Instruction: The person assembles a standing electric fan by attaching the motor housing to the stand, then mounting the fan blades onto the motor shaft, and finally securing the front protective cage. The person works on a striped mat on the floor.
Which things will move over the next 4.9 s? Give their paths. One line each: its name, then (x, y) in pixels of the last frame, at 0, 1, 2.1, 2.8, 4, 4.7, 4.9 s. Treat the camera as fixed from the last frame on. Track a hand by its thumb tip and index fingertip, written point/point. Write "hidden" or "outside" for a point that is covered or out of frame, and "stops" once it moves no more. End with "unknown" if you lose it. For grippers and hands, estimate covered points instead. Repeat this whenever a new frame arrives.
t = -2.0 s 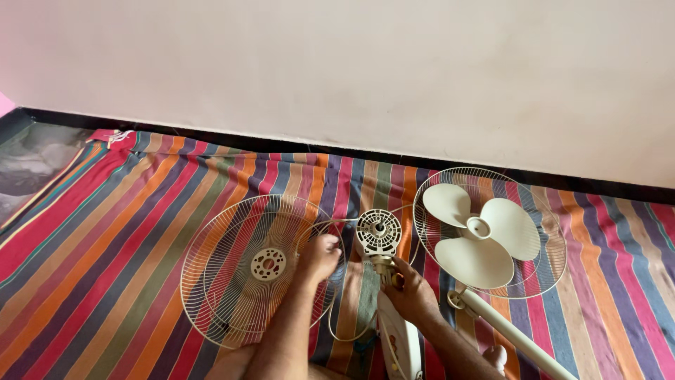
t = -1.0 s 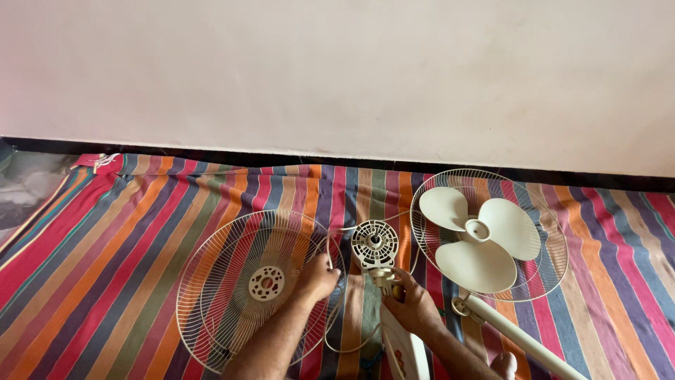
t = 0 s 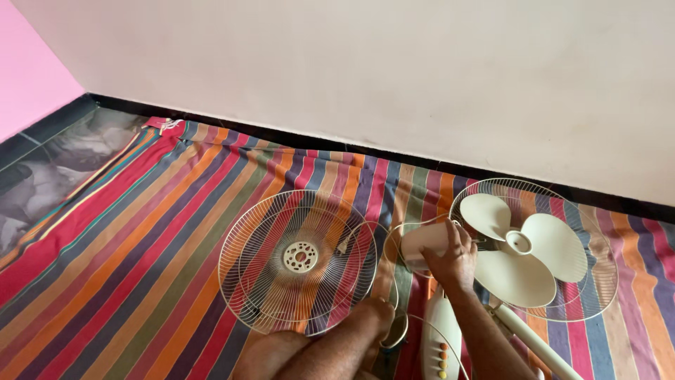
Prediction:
white wire rear fan cage with perforated hub: (301, 256) (313, 253) (350, 163) (416, 202) (426, 226) (439, 233) (435, 238)
cream fan motor housing with control column: (438, 285) (438, 277) (425, 256) (412, 277) (422, 274) (428, 275) (426, 278)
left hand: (381, 337)/(380, 325) (252, 292)/(248, 295) (262, 201)/(265, 198) (327, 233)/(333, 230) (340, 246)/(345, 242) (351, 248)/(354, 241) (349, 249)/(352, 245)
right hand: (420, 248)/(445, 214) (387, 256)/(396, 229) (407, 256)/(429, 220) (406, 253)/(409, 238) (428, 273)/(422, 267) (442, 278)/(430, 274) (442, 278)/(429, 274)

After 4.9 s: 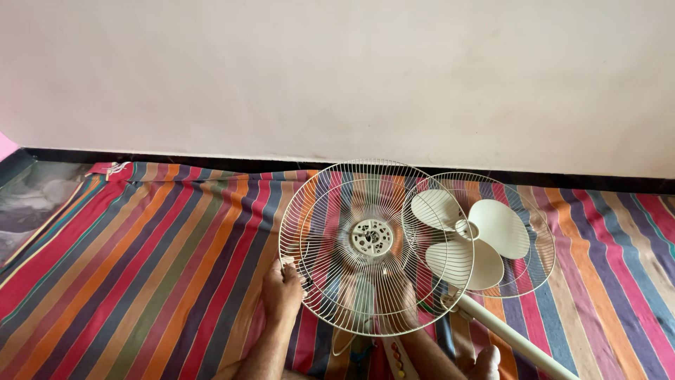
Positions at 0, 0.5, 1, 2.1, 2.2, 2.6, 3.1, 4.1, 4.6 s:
left hand: (290, 263)/(294, 258) (283, 267)/(287, 263) (282, 270)/(281, 264) (285, 269)/(283, 263) (284, 266)/(281, 260) (287, 269)/(285, 258) (286, 267)/(285, 259) (286, 268)/(280, 259) (288, 264)/(265, 250)
right hand: (391, 273)/(380, 272) (394, 271)/(382, 271) (399, 269)/(387, 269) (396, 297)/(394, 289) (405, 303)/(397, 284) (406, 298)/(406, 291) (401, 296)/(400, 293) (374, 269)/(380, 248) (439, 257)/(453, 224)

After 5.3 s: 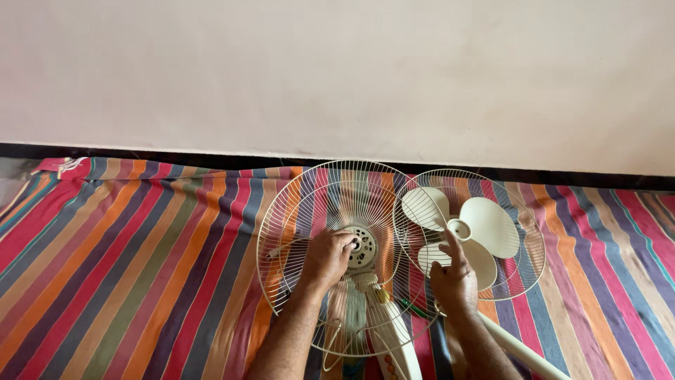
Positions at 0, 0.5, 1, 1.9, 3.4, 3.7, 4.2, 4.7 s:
right hand: (437, 265)/(450, 230) (439, 279)/(454, 243) (438, 289)/(455, 253) (422, 319)/(453, 287) (370, 290)/(384, 246) (368, 291)/(383, 249) (370, 292)/(386, 251) (371, 297)/(392, 257)

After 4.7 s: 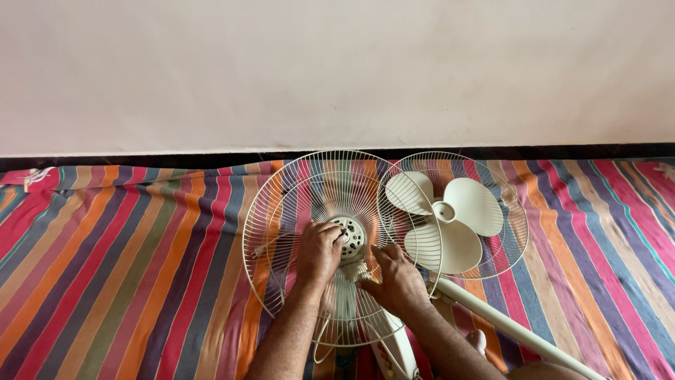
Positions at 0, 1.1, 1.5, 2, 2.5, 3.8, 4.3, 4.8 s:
left hand: (344, 240)/(343, 232) (343, 240)/(341, 230) (346, 242)/(341, 230) (345, 258)/(331, 228) (340, 262)/(322, 226) (342, 246)/(334, 228) (344, 245)/(337, 231) (339, 243)/(336, 232)
right hand: (358, 288)/(378, 246) (347, 279)/(366, 229) (348, 282)/(369, 230) (350, 283)/(365, 230) (354, 285)/(365, 221) (349, 288)/(366, 226) (350, 286)/(371, 229) (384, 264)/(391, 235)

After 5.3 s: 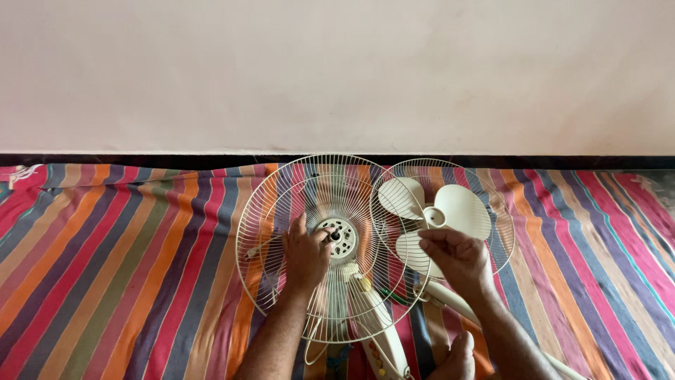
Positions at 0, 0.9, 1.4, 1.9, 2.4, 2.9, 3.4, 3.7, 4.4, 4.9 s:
cream three-blade fan propeller: (433, 217) (433, 217) (433, 209) (493, 181) (395, 159) (355, 196) (401, 169) (410, 167) (422, 161) (425, 164)
left hand: (330, 244)/(330, 232) (331, 245)/(328, 231) (331, 245)/(329, 230) (331, 245)/(328, 229) (331, 244)/(329, 231) (330, 244)/(327, 232) (330, 244)/(321, 224) (330, 244)/(319, 222) (340, 258)/(318, 224) (338, 257)/(327, 226)
right hand: (425, 245)/(424, 236) (462, 253)/(473, 250) (466, 249)/(465, 253) (508, 230)/(503, 232) (462, 218)/(453, 215) (435, 236)/(427, 233) (472, 224)/(461, 220) (483, 223)/(472, 219) (489, 220)/(480, 218) (490, 220)/(482, 217)

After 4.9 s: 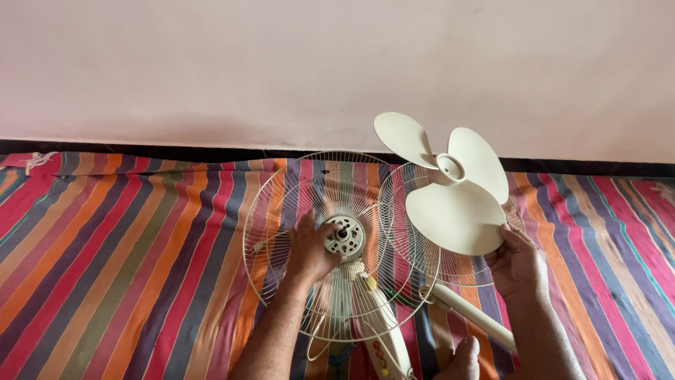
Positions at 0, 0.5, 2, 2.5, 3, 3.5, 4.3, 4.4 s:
cream three-blade fan propeller: (449, 168) (439, 170) (423, 170) (417, 177) (431, 174) (484, 171) (452, 222) (452, 222)
left hand: (347, 257)/(337, 225) (341, 240)/(336, 226) (330, 239)/(326, 224) (334, 240)/(328, 224) (341, 244)/(333, 222) (345, 248)/(330, 222) stops
right hand: (507, 227)/(498, 224) (499, 225)/(488, 221) (483, 229)/(471, 224) (480, 230)/(468, 226) (484, 231)/(475, 228) (518, 234)/(511, 228) (485, 250)/(501, 249) (471, 239)/(483, 231)

